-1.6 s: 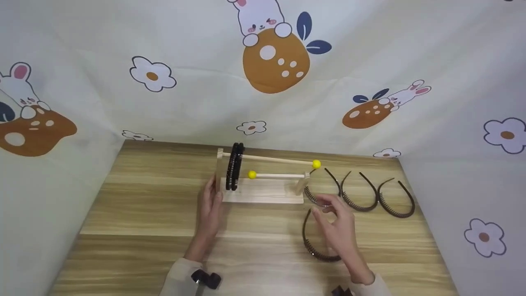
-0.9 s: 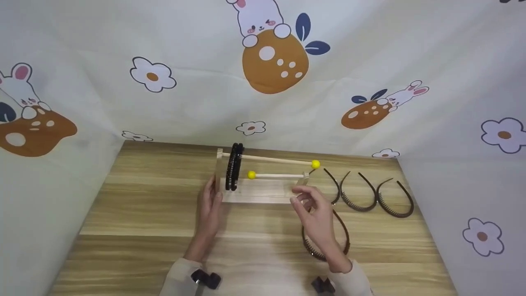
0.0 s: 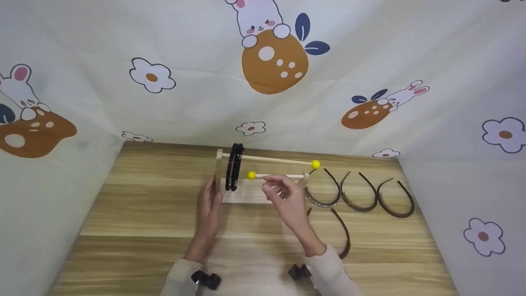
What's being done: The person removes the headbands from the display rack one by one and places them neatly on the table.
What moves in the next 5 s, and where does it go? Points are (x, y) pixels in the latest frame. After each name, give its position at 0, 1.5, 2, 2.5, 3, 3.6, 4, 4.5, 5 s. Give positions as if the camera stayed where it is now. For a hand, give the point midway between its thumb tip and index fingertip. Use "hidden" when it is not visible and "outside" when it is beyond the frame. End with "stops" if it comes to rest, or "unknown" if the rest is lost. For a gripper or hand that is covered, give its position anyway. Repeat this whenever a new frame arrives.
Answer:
black toothed headband: (238, 167) (237, 166) (238, 167) (240, 166) (246, 164) (253, 162) (261, 159) (271, 154) (284, 152)
right hand: (260, 186) (231, 179) (231, 179) (232, 178) (241, 175) (251, 171) (261, 168) (274, 164) (288, 162)

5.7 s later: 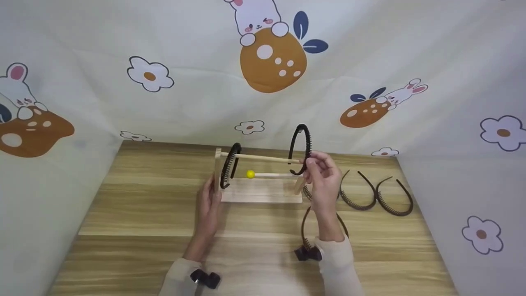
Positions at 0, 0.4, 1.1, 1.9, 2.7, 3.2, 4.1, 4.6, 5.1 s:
black toothed headband: (300, 150) (308, 149) (320, 150) (331, 157) (340, 169) (344, 176) (341, 189) (346, 198) (355, 208)
right hand: (305, 160) (313, 159) (325, 161) (335, 166) (340, 180) (344, 192) (348, 212) (353, 223) (364, 234)

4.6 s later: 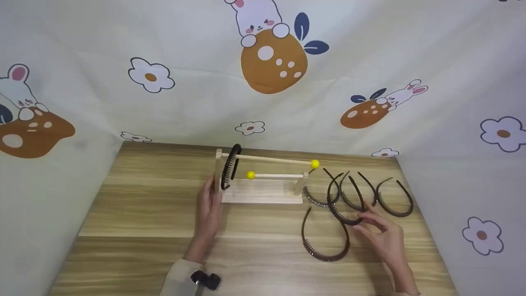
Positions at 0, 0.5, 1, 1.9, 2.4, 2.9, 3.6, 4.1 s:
black toothed headband: (346, 199) (355, 209) (366, 220) (372, 239) stops
right hand: (354, 224) (365, 235) (378, 244) (385, 262) (384, 264) (381, 257) (368, 222) (342, 208)

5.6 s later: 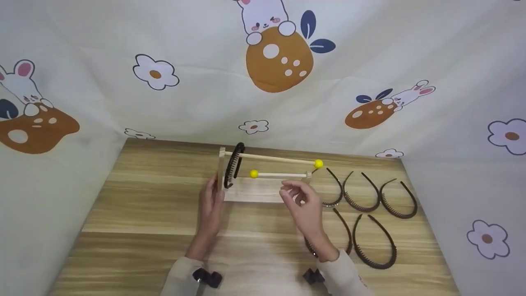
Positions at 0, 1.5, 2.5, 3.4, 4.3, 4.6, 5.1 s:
black toothed headband: (234, 165) (235, 164) (235, 165) (242, 160) (253, 152) (261, 151) (277, 150)
right hand: (278, 190) (227, 176) (226, 171) (236, 167) (253, 160) (263, 159) (279, 158)

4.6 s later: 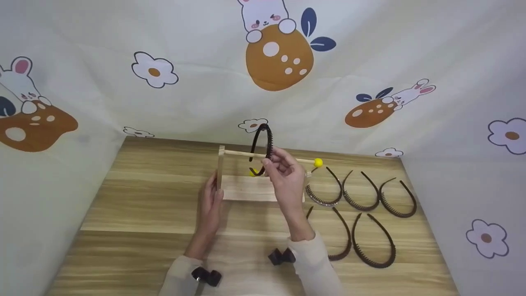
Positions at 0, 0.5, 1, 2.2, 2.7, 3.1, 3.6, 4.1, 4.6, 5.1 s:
black toothed headband: (261, 150) (277, 149) (287, 149) (318, 150) (334, 152) (343, 157) (349, 164) (352, 173) (361, 186) (372, 203)
right hand: (262, 157) (279, 156) (289, 158) (324, 160) (338, 163) (344, 169) (348, 177) (351, 190) (364, 204) (377, 223)

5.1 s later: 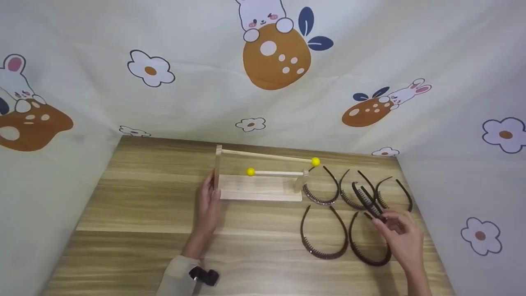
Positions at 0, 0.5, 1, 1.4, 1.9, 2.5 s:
black toothed headband: (369, 201) (383, 216) (400, 228) (412, 237) (413, 247) (412, 247)
right hand: (374, 222) (386, 241) (403, 254) (415, 262) (418, 272) (418, 269)

